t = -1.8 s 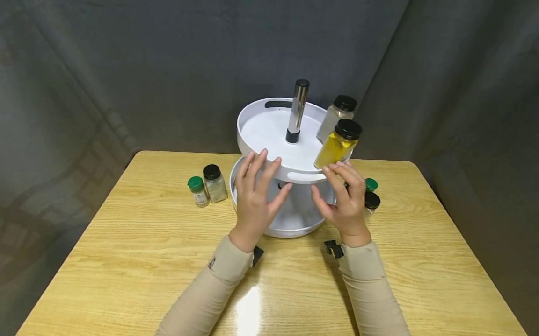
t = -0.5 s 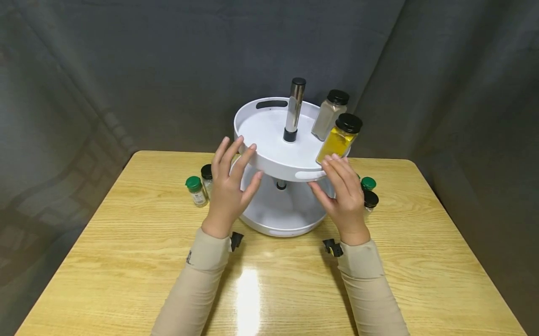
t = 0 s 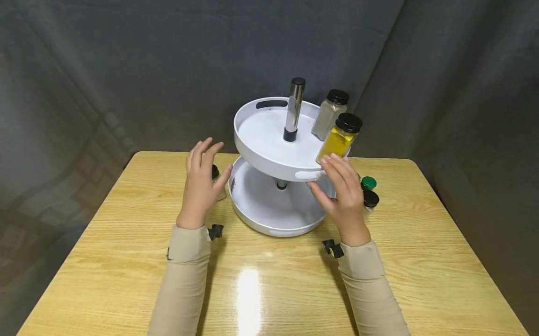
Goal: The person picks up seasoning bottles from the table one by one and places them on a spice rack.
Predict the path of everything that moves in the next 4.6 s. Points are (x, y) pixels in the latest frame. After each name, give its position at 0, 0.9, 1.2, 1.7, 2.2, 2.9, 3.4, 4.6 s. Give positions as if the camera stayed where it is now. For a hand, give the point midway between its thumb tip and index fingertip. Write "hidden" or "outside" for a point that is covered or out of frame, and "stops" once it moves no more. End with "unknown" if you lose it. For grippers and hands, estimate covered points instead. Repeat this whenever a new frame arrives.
left hand: (227, 155) (200, 180) (198, 182) (195, 187) stops

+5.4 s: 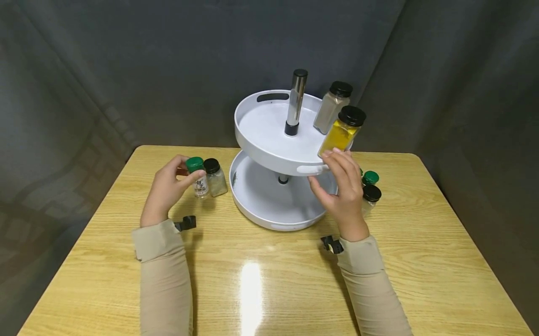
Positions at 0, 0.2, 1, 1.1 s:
small green-capped seasoning bottle: (198, 177) (200, 174) (208, 158) (209, 154)
left hand: (199, 168) (201, 165) (208, 146) (209, 144)

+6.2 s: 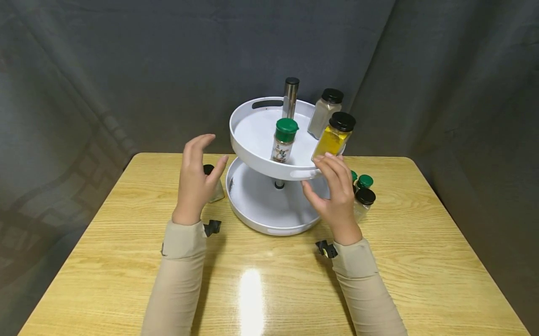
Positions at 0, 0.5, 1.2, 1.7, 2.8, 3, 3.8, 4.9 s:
black-lidded glass jar of gray-green herbs: (213, 185) (213, 185) (213, 185) (213, 185) (211, 183) (211, 183) (210, 183) (206, 177)

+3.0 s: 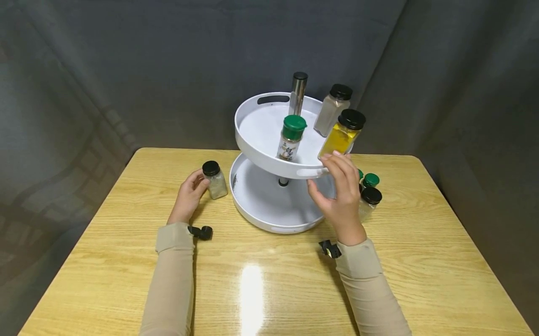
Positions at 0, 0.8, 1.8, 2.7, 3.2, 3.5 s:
black-lidded glass jar of gray-green herbs: (215, 180) (213, 180) (210, 173) (209, 161) (207, 145) (205, 132)
left hand: (210, 174) (208, 173) (202, 165) (202, 153) (200, 136) (197, 121)

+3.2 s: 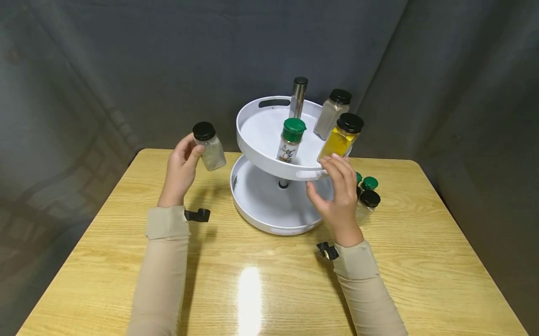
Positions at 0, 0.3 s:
black-lidded glass jar of gray-green herbs: (209, 147) (207, 133)
left hand: (202, 137) (200, 123)

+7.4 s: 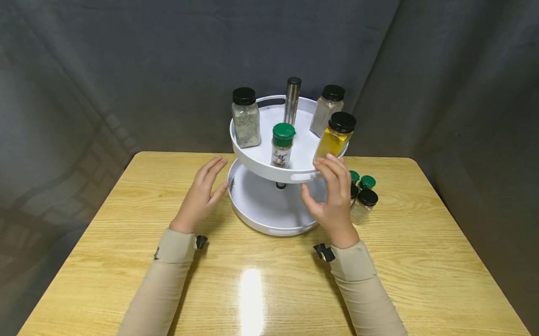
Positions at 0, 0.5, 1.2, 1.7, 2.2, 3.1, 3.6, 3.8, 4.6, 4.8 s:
left hand: (227, 171) (234, 184) (239, 192) (237, 191) (237, 190) (236, 204) (236, 207) stops

